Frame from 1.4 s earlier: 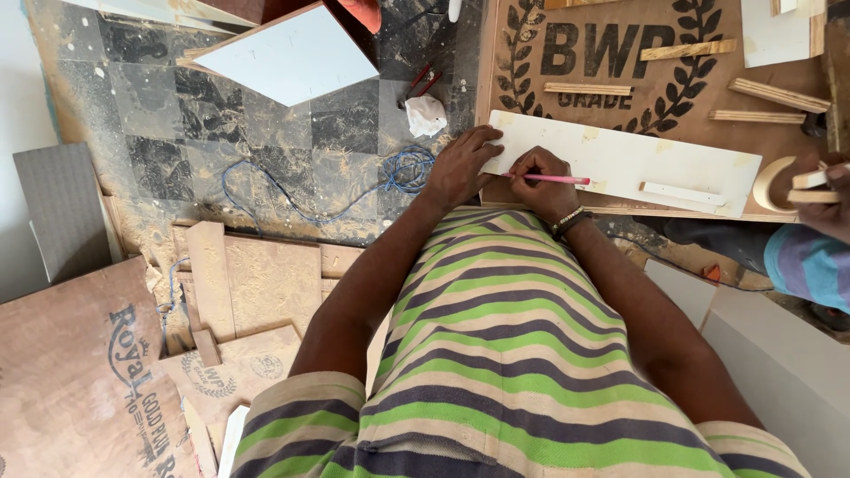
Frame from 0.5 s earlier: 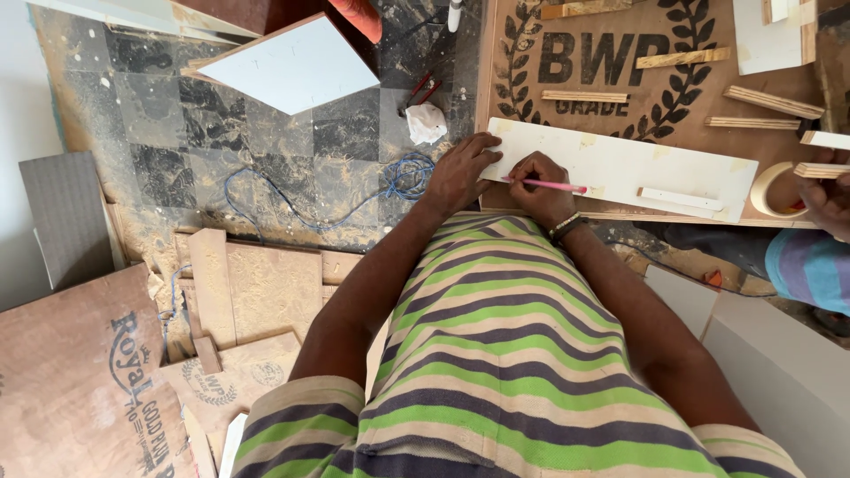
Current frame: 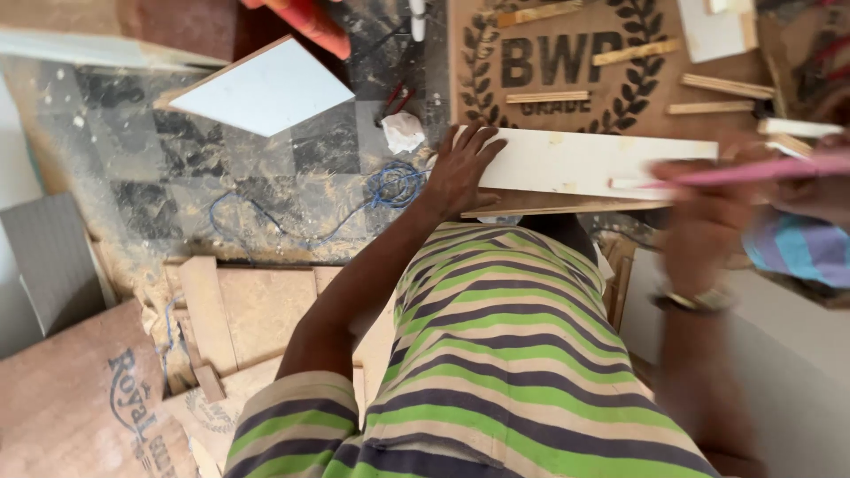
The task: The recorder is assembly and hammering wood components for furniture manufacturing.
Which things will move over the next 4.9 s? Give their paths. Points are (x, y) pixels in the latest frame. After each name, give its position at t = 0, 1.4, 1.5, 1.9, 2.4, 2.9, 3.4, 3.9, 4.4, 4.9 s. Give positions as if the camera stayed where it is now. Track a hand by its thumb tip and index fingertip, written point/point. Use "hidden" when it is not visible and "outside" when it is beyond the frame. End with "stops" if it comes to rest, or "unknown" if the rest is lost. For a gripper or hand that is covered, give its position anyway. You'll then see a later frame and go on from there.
long white laminated board: (578, 162) (553, 126) stops
white-faced plywood strip: (547, 97) (523, 93) (530, 98) (520, 92) stops
white-faced plywood strip: (728, 86) (728, 86) (728, 86) (728, 86) (728, 86) outside (491, 163) (452, 173) (459, 169) (467, 166)
left hand: (497, 197)/(499, 141) (516, 180)/(519, 119) (517, 181)/(519, 120) (517, 182)/(521, 120) (523, 176)/(490, 113) (436, 192)/(416, 192) (433, 180)/(425, 161) (436, 180)/(436, 153) (435, 174)/(435, 162) (439, 175)/(436, 162)
right hand: (697, 174)/(699, 150) (551, 96)/(549, 78) (557, 90)/(555, 77) (577, 75)/(575, 75) (707, 70)/(697, 55) (700, 28)/(719, 13) (521, 151)/(515, 135) (490, 165)/(487, 150) (502, 167)/(499, 149) (506, 166)/(505, 150)

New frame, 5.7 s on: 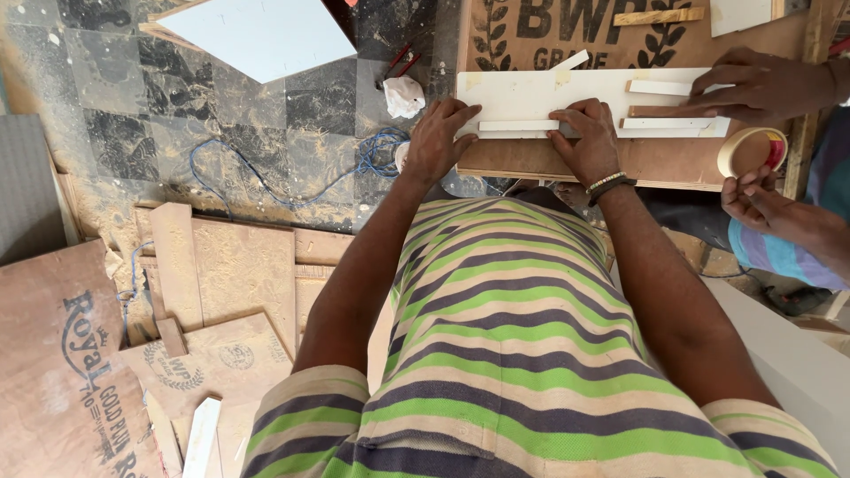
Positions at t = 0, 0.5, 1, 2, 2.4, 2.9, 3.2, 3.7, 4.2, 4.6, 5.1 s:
white-faced plywood strip: (518, 126) (518, 125) (520, 126) (498, 123) (498, 123) (498, 123) (498, 123) (498, 123) (498, 123) (498, 123) (517, 123)
wooden-handled hammer: (806, 126) (806, 126) (806, 126) (807, 47) outside outside outside (846, 121) (668, 165) (570, 215) (545, 225)
left hand: (475, 140)/(477, 105) (448, 156)/(440, 120) (399, 208)/(383, 185) (431, 138)/(422, 130) (713, 42)/(712, 11) outside outside (598, 17)/(593, 17) (454, 130)/(457, 127) (455, 128)/(459, 121) (473, 131)/(476, 126)
right hand: (549, 136)/(552, 118) (551, 134)/(553, 117) (550, 135)/(554, 118) (778, 115)/(804, 96) (815, 129)/(796, 137) (825, 226)/(806, 221) (849, 219)/(828, 212) (795, 195)/(781, 188) (638, 230)/(631, 220) (563, 274)/(557, 263) (548, 273)/(545, 268)

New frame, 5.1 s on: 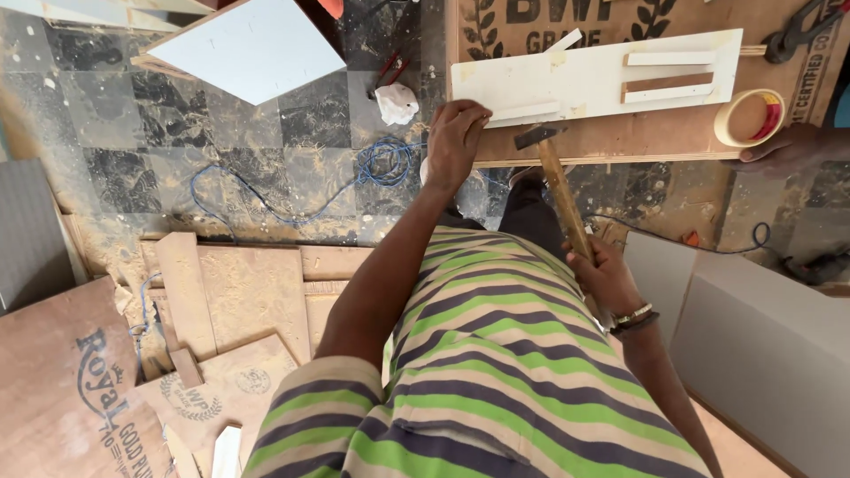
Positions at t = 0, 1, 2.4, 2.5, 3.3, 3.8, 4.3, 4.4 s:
white-faced plywood strip: (521, 112) (503, 124) (509, 115) stops
wooden-handled hammer: (563, 206) (553, 191) (551, 176) (567, 167) (564, 60) stops
right hand: (569, 255)/(565, 250) (562, 245)/(563, 233) (557, 229)/(562, 220) (564, 224)/(566, 215) (550, 107)/(563, 104) stops

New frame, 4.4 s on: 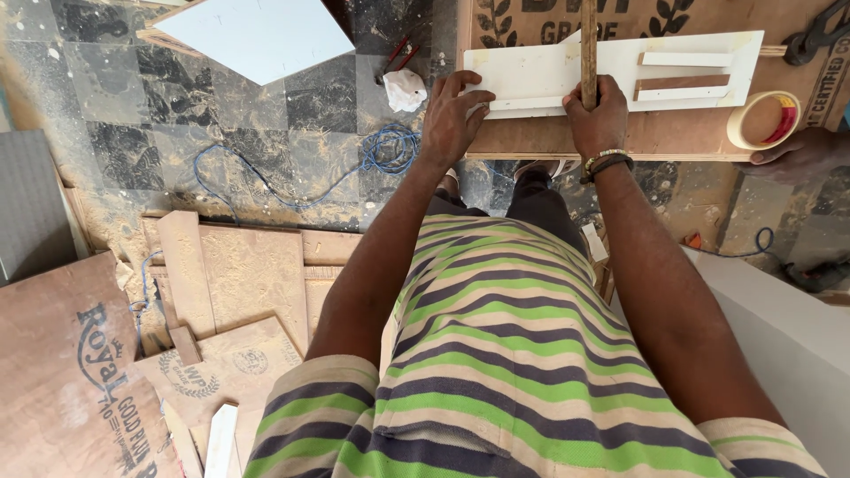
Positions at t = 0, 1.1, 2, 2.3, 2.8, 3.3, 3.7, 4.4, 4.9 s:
wooden-handled hammer: (588, 46) (592, 53) (550, 166) (544, 166) (548, 157) (564, 149) (539, 162) (592, 189) (538, 173)
left hand: (486, 112)/(489, 99) (492, 105)/(465, 92) stops
right hand: (567, 97)/(580, 93) (568, 100)/(581, 95) (557, 227)/(563, 219) (551, 227)/(560, 219) (553, 219)/(560, 213) (556, 215)/(561, 211) (545, 223)/(551, 217) (569, 222)/(568, 220) (548, 225)/(549, 220)

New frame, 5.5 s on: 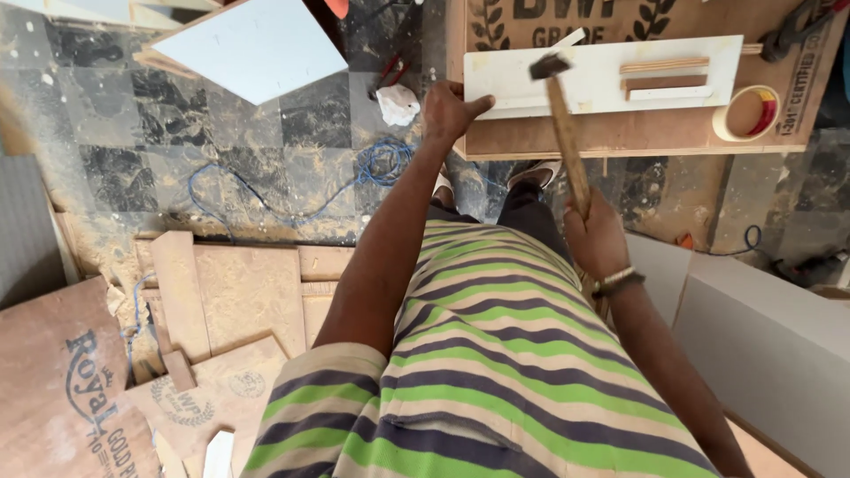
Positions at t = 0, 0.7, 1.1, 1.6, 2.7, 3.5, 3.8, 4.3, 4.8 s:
white-faced plywood strip: (664, 64) (664, 64) (664, 64) (664, 64) (664, 64) (658, 93) (580, 120) (553, 114) (550, 114)
wooden-handled hammer: (567, 139) (624, 175) (638, 198) (616, 176) (649, 92) (655, 7) stops
left hand: (492, 105)/(472, 104) (495, 88)/(460, 60) (535, 113)/(536, 95) (532, 114)/(534, 97) (536, 110)/(536, 84) (530, 118)/(531, 99) (522, 99)/(525, 90) (528, 125)/(533, 97) (525, 127)/(528, 99)
right hand: (573, 208)/(574, 202) (603, 235)/(599, 227) (613, 256)/(609, 247) (604, 233)/(601, 225) (655, 147)/(668, 124) (673, 88)/(663, 73) (597, 128)/(588, 112) (568, 125)/(566, 94) (565, 126)/(562, 102)

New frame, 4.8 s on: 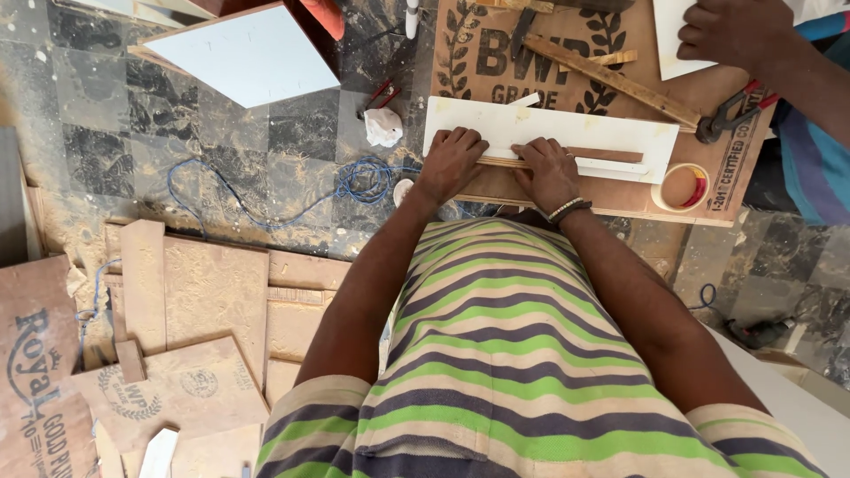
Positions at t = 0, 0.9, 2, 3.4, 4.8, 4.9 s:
white-faced plywood strip: (494, 153) (487, 153) (474, 161) (451, 161) stops
white-faced plywood strip: (502, 162) (510, 164) (612, 154) hidden hidden hidden
wooden-handled hammer: (603, 76) (603, 76) (603, 76) (658, 165) (590, 177) (596, 187)
left hand: (481, 170)/(485, 145) (491, 173)/(497, 148) (493, 174)/(495, 148) (543, 62)/(539, 38) (437, 172)/(435, 164) (453, 168)/(454, 161)
right hand: (516, 174)/(515, 151) (514, 174)/(513, 152) (611, 175)/(617, 158) (645, 205)/(649, 201) (593, 217)/(595, 205) (591, 228)/(594, 216)

